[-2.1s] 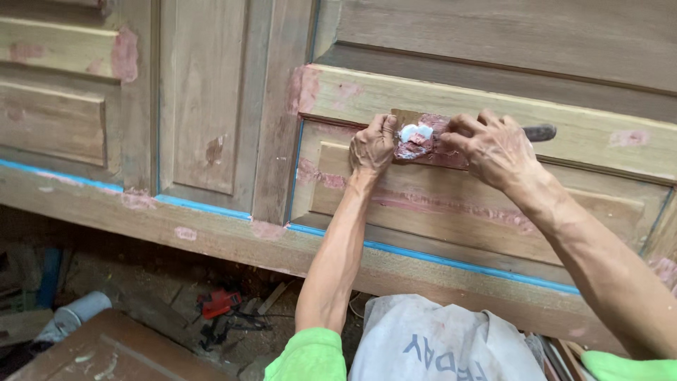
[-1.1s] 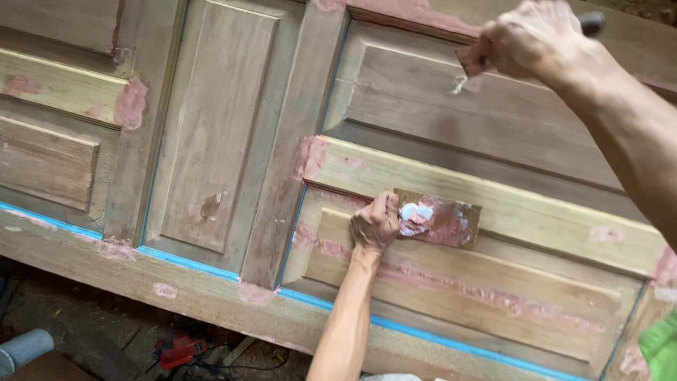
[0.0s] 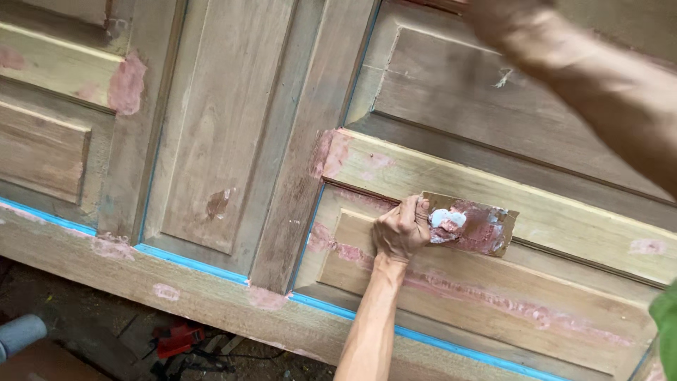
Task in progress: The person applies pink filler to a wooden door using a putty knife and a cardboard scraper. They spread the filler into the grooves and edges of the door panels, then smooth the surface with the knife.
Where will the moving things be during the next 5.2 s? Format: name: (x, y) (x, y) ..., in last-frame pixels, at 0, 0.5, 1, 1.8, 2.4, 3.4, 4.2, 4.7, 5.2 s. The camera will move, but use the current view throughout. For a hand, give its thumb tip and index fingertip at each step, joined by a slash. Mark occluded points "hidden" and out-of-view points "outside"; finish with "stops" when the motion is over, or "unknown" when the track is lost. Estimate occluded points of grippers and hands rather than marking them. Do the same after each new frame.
cardboard palette with pink and white filler: (468, 224) (465, 224) (464, 224) (464, 227) (465, 227) (459, 227) (467, 236) (521, 282) (511, 318)
putty knife with dark handle: (482, 6) (492, 13) (534, 13) (508, 66) (591, 17) (619, 54) (550, 362) outside outside
left hand: (424, 198)/(418, 197) (422, 199)/(417, 197) (420, 199)/(415, 198) (420, 202)/(415, 200) (422, 200)/(416, 200) (418, 202)/(412, 200) (425, 215)/(424, 219) (472, 261)/(470, 273) (486, 289)/(476, 276)
right hand: (471, 33)/(478, 29) (494, 22)/(505, 19) (496, 21)/(510, 19) (508, 31)/(513, 46) (544, 34)/(565, 37) (574, 50)/(615, 62) (560, 334)/(555, 327) (588, 369)/(596, 351) (564, 374)/(565, 362)

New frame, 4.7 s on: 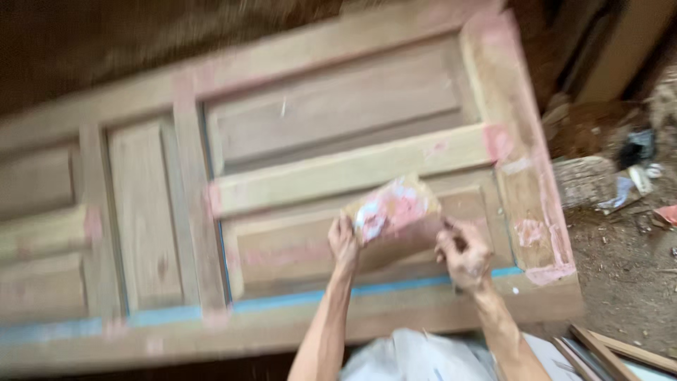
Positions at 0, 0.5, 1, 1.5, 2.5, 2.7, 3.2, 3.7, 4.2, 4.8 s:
cardboard palette with pink and white filler: (392, 211) (401, 240) (393, 238) (392, 233) (392, 237) stops
putty knife with dark handle: (453, 254) (446, 250) (431, 231) (437, 249) (432, 268) (438, 256) (433, 255) (435, 233) (434, 256) (425, 267)
left hand: (343, 214)/(353, 225) (358, 225)/(359, 224) (363, 228)/(363, 227) stops
right hand: (440, 234)/(444, 219) (434, 251)/(423, 240) (414, 247)/(396, 234) (427, 251)/(415, 237) (417, 270)/(408, 255) (423, 277)/(402, 245) (414, 262)/(408, 248) (411, 249)/(401, 241) (426, 262)/(410, 244) (419, 260)/(414, 247)

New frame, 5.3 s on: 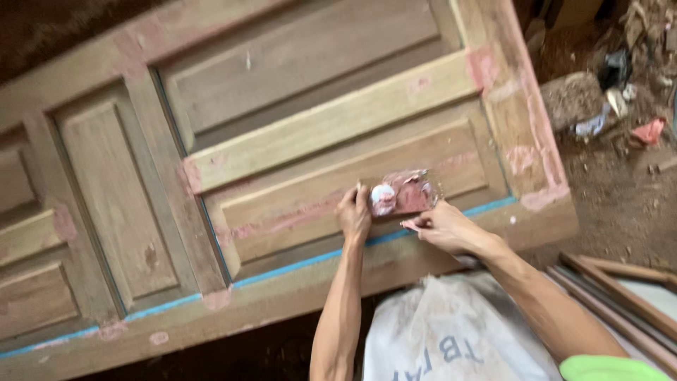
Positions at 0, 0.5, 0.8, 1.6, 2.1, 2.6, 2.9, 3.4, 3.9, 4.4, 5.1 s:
cardboard palette with pink and white filler: (402, 194) (423, 105) (438, 62) (456, 66) (455, 69) (453, 68) (454, 66) stops
putty knife with dark handle: (442, 239) (531, 99) outside outside outside outside outside outside outside outside outside
left hand: (363, 188)/(364, 190) (388, 115)/(394, 118) (404, 71)/(404, 81) (422, 73)/(418, 84) (423, 75)/(419, 87) (422, 74)/(418, 86) (422, 75)/(420, 86) (425, 74)/(421, 86) (424, 72)/(419, 84) (429, 71)/(423, 84) (424, 74)/(418, 86)
right hand: (418, 227)/(416, 224) (537, 73)/(515, 75) outside outside outside outside outside outside outside outside outside

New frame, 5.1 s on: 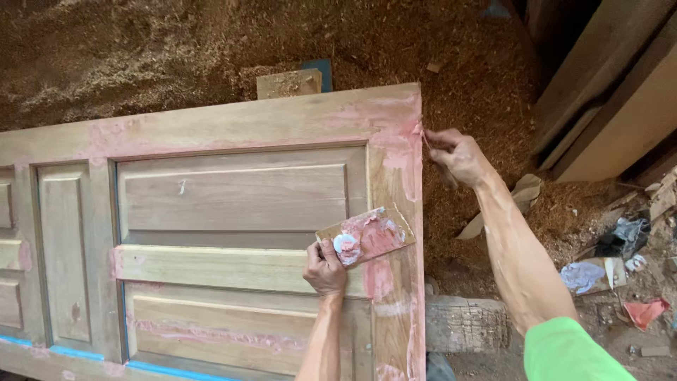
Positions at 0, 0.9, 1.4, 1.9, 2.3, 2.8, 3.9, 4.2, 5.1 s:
putty knife with dark handle: (439, 157) (387, 160) (454, 154) (448, 165) (450, 154) (429, 181) (451, 147) (441, 147) (460, 171)
right hand: (431, 152)/(428, 136) (383, 147)/(381, 154) (446, 152)/(442, 128) (443, 165)/(429, 151) (429, 140)/(428, 129) (410, 168)/(418, 166) (441, 152)/(438, 131) (433, 149)/(426, 131) (450, 170)/(442, 153)

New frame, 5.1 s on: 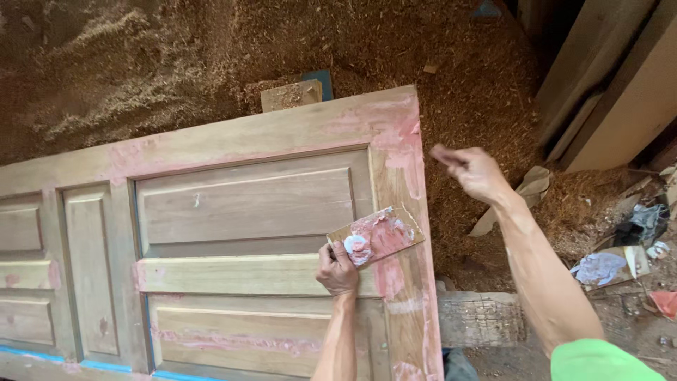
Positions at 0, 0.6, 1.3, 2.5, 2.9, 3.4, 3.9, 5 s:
cardboard palette with pink and white filler: (376, 237) (364, 239) (356, 239) (371, 234) (371, 237) (371, 235) (362, 239) outside
putty knife with dark handle: (457, 168) (376, 176) (374, 136) (445, 180) (427, 177) (438, 168) (450, 259) (432, 297)
left hand: (335, 242)/(336, 245) (332, 240)/(332, 243) (330, 240)/(331, 243) (334, 238)/(334, 241) (333, 240)/(334, 243) (333, 240)/(335, 241) (320, 254)/(329, 253) outside
right hand: (447, 168)/(439, 152) (379, 155)/(383, 150) (379, 123)/(381, 125) (429, 168)/(430, 156) (437, 168)/(411, 159) (418, 156)/(439, 166) (448, 258)/(451, 263) (417, 288)/(429, 292)

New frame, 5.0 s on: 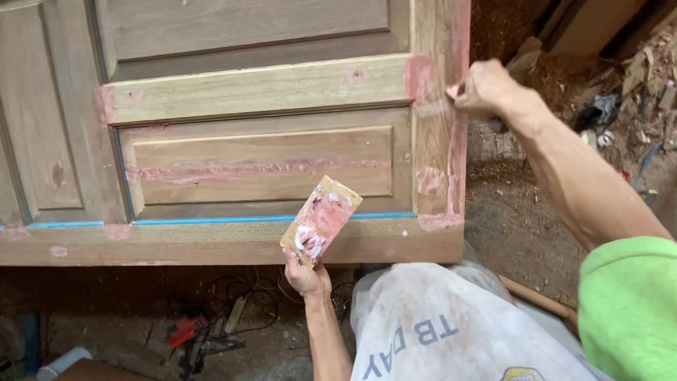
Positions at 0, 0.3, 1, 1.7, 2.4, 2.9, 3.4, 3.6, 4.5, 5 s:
cardboard palette with pink and white filler: (322, 220) (324, 216) (338, 222) (328, 219) (329, 235) (331, 244) (370, 229) (378, 227) (380, 231) (362, 239)
putty knife with dark handle: (474, 107) (487, 165) (452, 88) (466, 197) (439, 248) (472, 242) (470, 247) (453, 255) (457, 258) (474, 276)
left hand: (284, 248)/(293, 232) (278, 246)/(295, 227) (299, 251)/(319, 235) (287, 247)/(308, 230) (286, 251)/(311, 247) (289, 258)/(314, 254) (328, 244)/(345, 237) (340, 243)/(355, 235) (346, 255)/(358, 244) (329, 268)/(346, 255)
right hand: (460, 97)/(470, 105) (475, 150)/(474, 154) (439, 79)/(448, 90) (446, 178)/(461, 194) (432, 243)/(430, 232) (465, 239)/(464, 233) (473, 244)/(465, 235) (456, 248)/(448, 234) (458, 266)/(449, 255) (469, 268)/(457, 264)

